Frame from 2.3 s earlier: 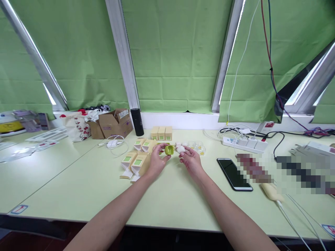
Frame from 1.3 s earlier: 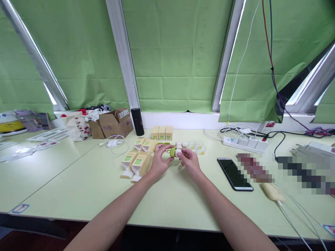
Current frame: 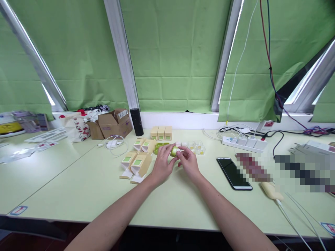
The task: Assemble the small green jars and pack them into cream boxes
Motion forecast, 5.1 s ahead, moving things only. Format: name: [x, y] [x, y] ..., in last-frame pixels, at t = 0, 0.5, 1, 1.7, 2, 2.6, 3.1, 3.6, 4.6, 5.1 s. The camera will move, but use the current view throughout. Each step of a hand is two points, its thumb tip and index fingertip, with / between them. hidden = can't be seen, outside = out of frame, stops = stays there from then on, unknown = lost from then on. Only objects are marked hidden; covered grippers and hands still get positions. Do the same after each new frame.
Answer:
left hand: [176, 156]/[176, 144] [172, 151]/[172, 142] [175, 153]/[176, 147] [175, 152]/[176, 147] [178, 156]/[177, 147] [179, 155]/[177, 148] [178, 155]/[176, 147] [178, 157]/[175, 147] [168, 149]/[169, 145] [172, 156]/[175, 145]
right hand: [176, 151]/[178, 149] [176, 154]/[178, 151] [176, 157]/[172, 150] [178, 157]/[173, 150] [179, 158]/[173, 149] [179, 158]/[173, 152] [178, 158]/[176, 146] [179, 158]/[176, 148] [177, 153]/[180, 146] [181, 149]/[180, 150]

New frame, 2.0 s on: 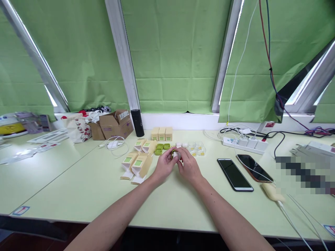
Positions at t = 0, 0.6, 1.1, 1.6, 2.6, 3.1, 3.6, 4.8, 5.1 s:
green jar lid: [174, 153] [173, 153] [176, 151] [176, 151] [176, 150] [176, 152] [177, 154] [168, 147] [168, 147]
white jar insert: [176, 154] [175, 154] [176, 154] [176, 154] [179, 149] hidden hidden [171, 149] [171, 149]
left hand: [179, 156]/[177, 148] [179, 156]/[177, 149] [178, 156]/[176, 148] [179, 157]/[176, 148] [168, 150]/[169, 145] [173, 157]/[175, 146] [176, 159]/[177, 149] [168, 146]/[170, 150] [167, 146]/[169, 149]
right hand: [179, 159]/[174, 150] [180, 159]/[174, 153] [179, 159]/[176, 147] [180, 159]/[176, 149] [178, 153]/[181, 147] [181, 150]/[180, 151] [182, 149]/[179, 156] [184, 162]/[181, 160] [181, 163]/[180, 153]

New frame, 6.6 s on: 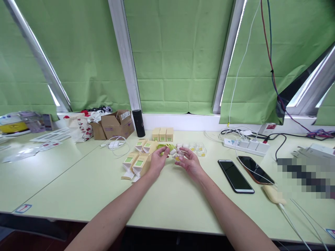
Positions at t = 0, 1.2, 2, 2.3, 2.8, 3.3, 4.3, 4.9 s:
green jar lid: [171, 148] [174, 150] [175, 154] [174, 154] [176, 152] [177, 151] [181, 151] [177, 152]
left hand: [171, 148]/[170, 149] [173, 151]/[172, 151] [174, 153]/[174, 150] [174, 153]/[173, 150] [176, 156]/[174, 149] [176, 155]/[174, 148] [174, 154]/[173, 148] [179, 160]/[176, 148]
right hand: [179, 157]/[181, 150] [179, 157]/[180, 152] [174, 161]/[177, 150] [174, 161]/[178, 151] [177, 157]/[179, 149] [180, 154]/[179, 148] [184, 152]/[184, 148] [183, 155]/[185, 147]

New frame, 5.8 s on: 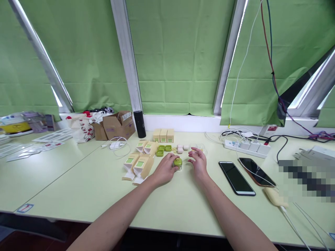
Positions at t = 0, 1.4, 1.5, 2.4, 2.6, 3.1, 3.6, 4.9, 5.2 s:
cream box with green label: [141, 166] [148, 158] [147, 160] [168, 146] [178, 145] [185, 147] [178, 155] [169, 147] [171, 148]
left hand: [177, 168]/[180, 159] [150, 161]/[147, 153] [148, 166]/[144, 158] [166, 154]/[167, 149] [174, 152]/[177, 148] [174, 155]/[175, 144] [168, 156]/[173, 148] [167, 150]/[164, 140] [168, 149]/[164, 139]
right hand: [191, 153]/[192, 149] [191, 152]/[191, 149] [191, 152]/[191, 149] [185, 152]/[184, 150] [178, 154]/[180, 149] [183, 154]/[188, 147] [187, 161]/[181, 146] [186, 157]/[185, 148] [184, 159]/[182, 148]

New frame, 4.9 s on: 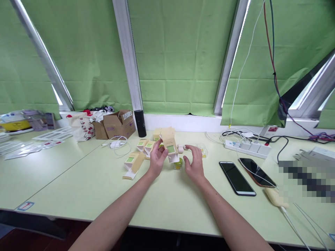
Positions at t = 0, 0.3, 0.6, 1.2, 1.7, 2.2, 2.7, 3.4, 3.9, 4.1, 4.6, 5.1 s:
cream box with green label: [170, 146] [172, 148] [174, 150] [177, 151] [177, 151] [175, 151] [177, 151] [180, 150] [178, 151] [178, 150] stops
left hand: [168, 149]/[165, 139] [169, 148]/[165, 139] [170, 149]/[165, 142] [172, 151]/[170, 145] [176, 156]/[173, 146] [175, 153]/[172, 146] [176, 155]/[174, 146] [181, 165]/[177, 144] [177, 159]/[174, 145] [176, 157]/[174, 145] [175, 156]/[172, 145] [174, 155]/[171, 146]
right hand: [187, 157]/[185, 148] [185, 158]/[182, 147] [184, 158]/[179, 149] [184, 156]/[180, 149] [183, 156]/[181, 148] [181, 157]/[180, 149] [182, 155]/[181, 148] [184, 153]/[185, 148] [184, 153]/[182, 148] [184, 154]/[182, 148] [182, 156]/[180, 150] [179, 158]/[180, 151]

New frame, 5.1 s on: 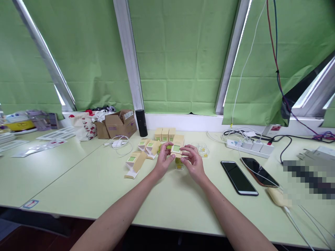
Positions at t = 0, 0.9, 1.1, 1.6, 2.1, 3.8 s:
green jar lid: [178, 162] [178, 162] [178, 162] [178, 162] [178, 162] [184, 158]
right hand: [181, 157]/[181, 150] [180, 156]/[182, 150] [181, 155]/[182, 151] [181, 155]/[181, 151] [180, 156]/[179, 152] [187, 163]/[185, 156]

